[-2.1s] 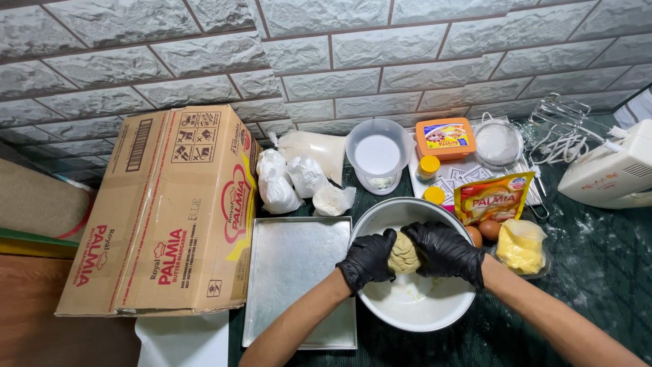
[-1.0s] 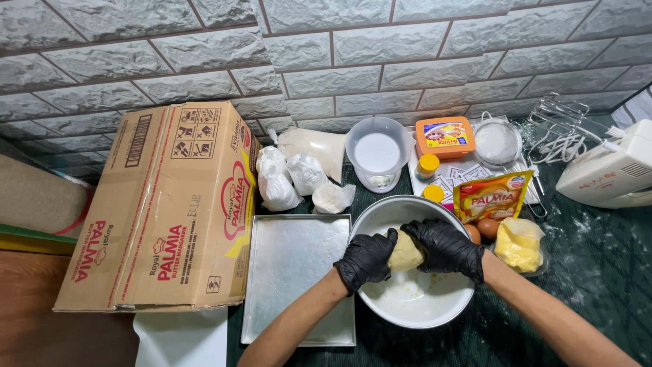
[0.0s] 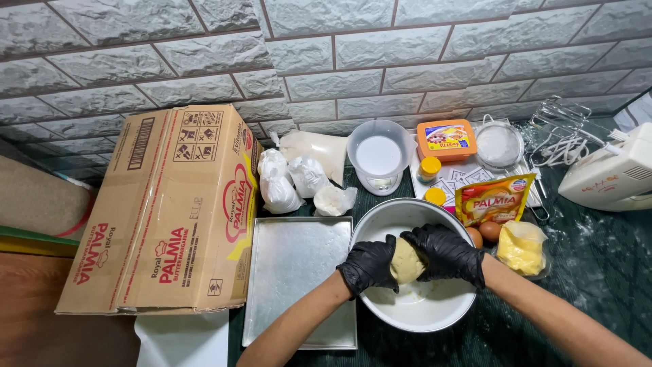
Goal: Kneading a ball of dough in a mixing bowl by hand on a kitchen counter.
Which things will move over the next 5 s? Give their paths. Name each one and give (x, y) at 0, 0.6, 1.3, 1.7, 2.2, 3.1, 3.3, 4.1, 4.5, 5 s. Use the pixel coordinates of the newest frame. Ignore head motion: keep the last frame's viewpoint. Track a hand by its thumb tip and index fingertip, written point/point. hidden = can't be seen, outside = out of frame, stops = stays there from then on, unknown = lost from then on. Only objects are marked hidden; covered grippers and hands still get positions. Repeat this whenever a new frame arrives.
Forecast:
ball of pale yellow dough: (406, 260) (407, 254) (407, 250) (407, 255) (406, 251) (406, 249) (406, 252) (406, 254) (409, 273) (407, 255)
left hand: (397, 288)/(391, 235) (404, 269)/(394, 231) (397, 264)/(394, 228) (396, 258)/(392, 235) (398, 274)/(389, 227) (394, 263)/(389, 227) (385, 246)/(387, 227) (388, 269)/(391, 230) (392, 291)/(395, 244) (400, 251)/(392, 231)
right hand: (418, 281)/(405, 237) (414, 264)/(408, 230) (415, 263)/(406, 226) (420, 276)/(407, 228) (419, 275)/(407, 227) (414, 269)/(405, 231) (420, 275)/(407, 227) (428, 275)/(413, 235) (426, 285)/(405, 246) (421, 280)/(407, 230)

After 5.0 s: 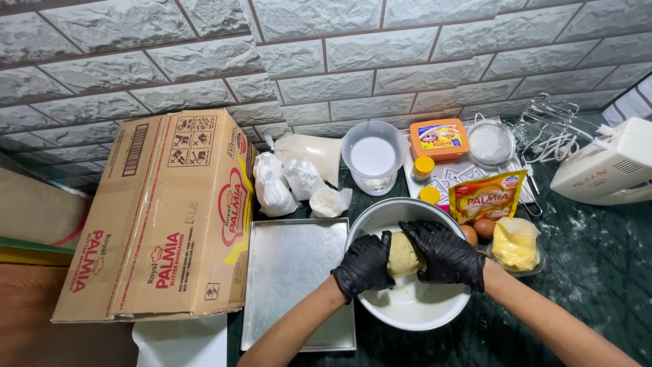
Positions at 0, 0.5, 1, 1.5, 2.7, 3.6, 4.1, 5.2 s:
left hand: (396, 251)/(388, 231) (393, 275)/(393, 239) (392, 272)/(386, 237) (392, 250)/(384, 226) (392, 234)/(380, 226) (390, 258)/(386, 233) (394, 259)/(388, 233) (401, 268)/(387, 232)
right hand: (418, 279)/(403, 230) (412, 278)/(407, 250) (415, 281)/(407, 238) (408, 261)/(401, 226) (415, 270)/(401, 226) (416, 275)/(399, 231) (418, 281)/(400, 246) (407, 269)/(399, 229)

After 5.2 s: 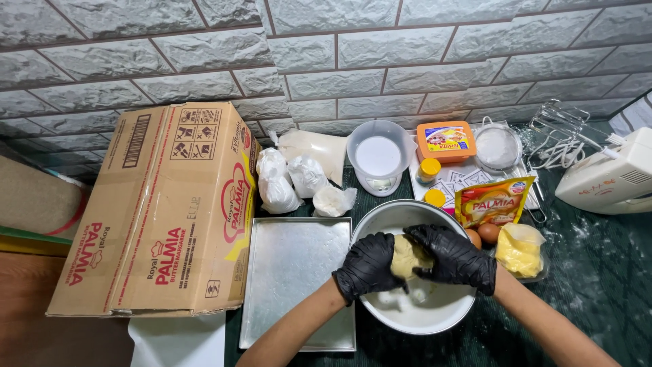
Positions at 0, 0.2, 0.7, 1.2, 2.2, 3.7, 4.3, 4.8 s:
left hand: (405, 272)/(393, 234) (399, 241)/(384, 248) (393, 296)/(391, 237) (383, 274)/(387, 232) (398, 276)/(391, 245) (399, 236)/(392, 241) (404, 247)/(392, 251) (397, 242)/(392, 242)
right hand: (411, 273)/(405, 231) (418, 283)/(403, 234) (419, 296)/(404, 236) (407, 276)/(399, 236) (412, 286)/(403, 243) (403, 247)/(400, 236) (410, 245)/(407, 240) (418, 253)/(412, 234)

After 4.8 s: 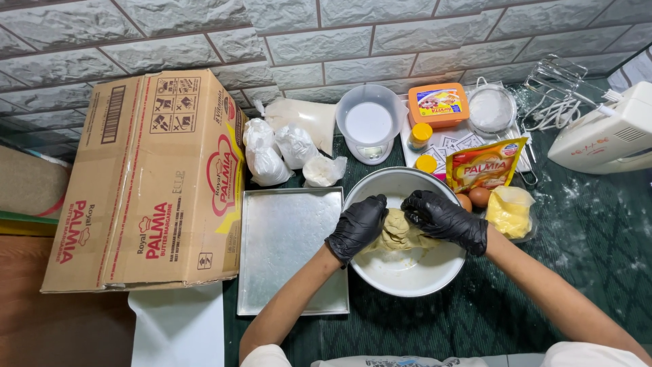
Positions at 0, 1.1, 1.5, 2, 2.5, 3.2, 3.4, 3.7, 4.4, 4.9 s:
left hand: (387, 209)/(382, 209) (402, 253)/(384, 214) (398, 255)/(386, 217) (403, 265)/(382, 232) (400, 252)/(384, 207) (400, 221)/(383, 217) (399, 223)/(384, 222) (397, 222)/(387, 226) (391, 216)/(383, 219) (391, 238)/(383, 215)
right hand: (409, 219)/(403, 202) (416, 251)/(394, 204) (416, 257)/(397, 210) (410, 264)/(389, 211) (416, 260)/(400, 205) (402, 224)/(403, 218) (405, 218)/(404, 217) (402, 219)/(401, 217) (412, 265)/(402, 211) (406, 262)/(395, 214)

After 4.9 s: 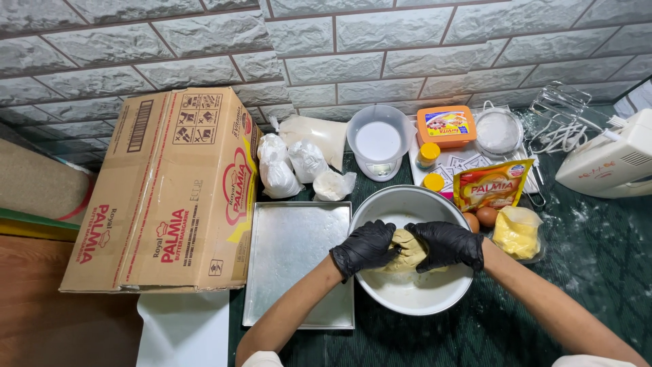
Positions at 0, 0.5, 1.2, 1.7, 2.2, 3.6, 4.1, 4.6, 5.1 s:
left hand: (397, 252)/(390, 230) (405, 282)/(394, 229) (397, 274)/(394, 223) (406, 259)/(396, 230) (394, 262)/(393, 232) (397, 242)/(394, 214) (405, 263)/(389, 240) (394, 275)/(394, 226) (399, 255)/(394, 218)
right hand: (412, 276)/(402, 229) (413, 272)/(403, 234) (419, 278)/(408, 227) (419, 274)/(407, 233) (421, 268)/(412, 233) (418, 270)/(407, 221) (423, 269)/(407, 228) (421, 268)/(412, 229) (424, 267)/(414, 232)

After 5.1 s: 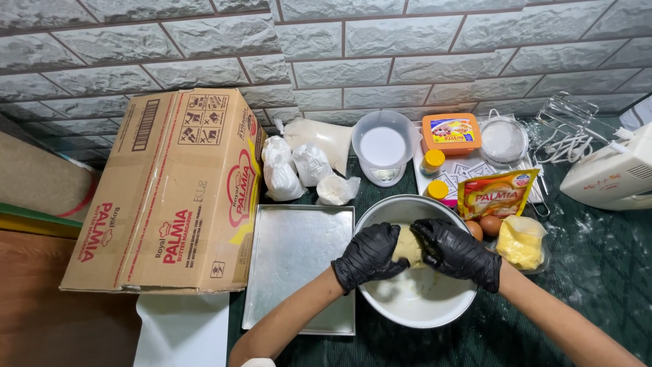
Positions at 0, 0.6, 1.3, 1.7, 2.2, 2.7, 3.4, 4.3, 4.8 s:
ball of pale yellow dough: (407, 248) (411, 270) (409, 267) (409, 256) (411, 263) (409, 246) (408, 245) (407, 254) (406, 261)
left hand: (401, 262)/(397, 226) (401, 270)/(394, 242) (399, 287)/(394, 251) (405, 266)/(400, 231) (398, 272)/(397, 241) (401, 254)/(397, 219) (403, 255)/(395, 224) (401, 246)/(395, 233) (404, 248)/(393, 249)
right hand: (425, 276)/(416, 240) (424, 288)/(416, 256) (420, 289)/(415, 249) (410, 266)/(410, 236) (426, 278)/(415, 240) (414, 266)/(411, 228) (416, 257)/(410, 228) (418, 262)/(412, 236) (415, 254)/(414, 245)

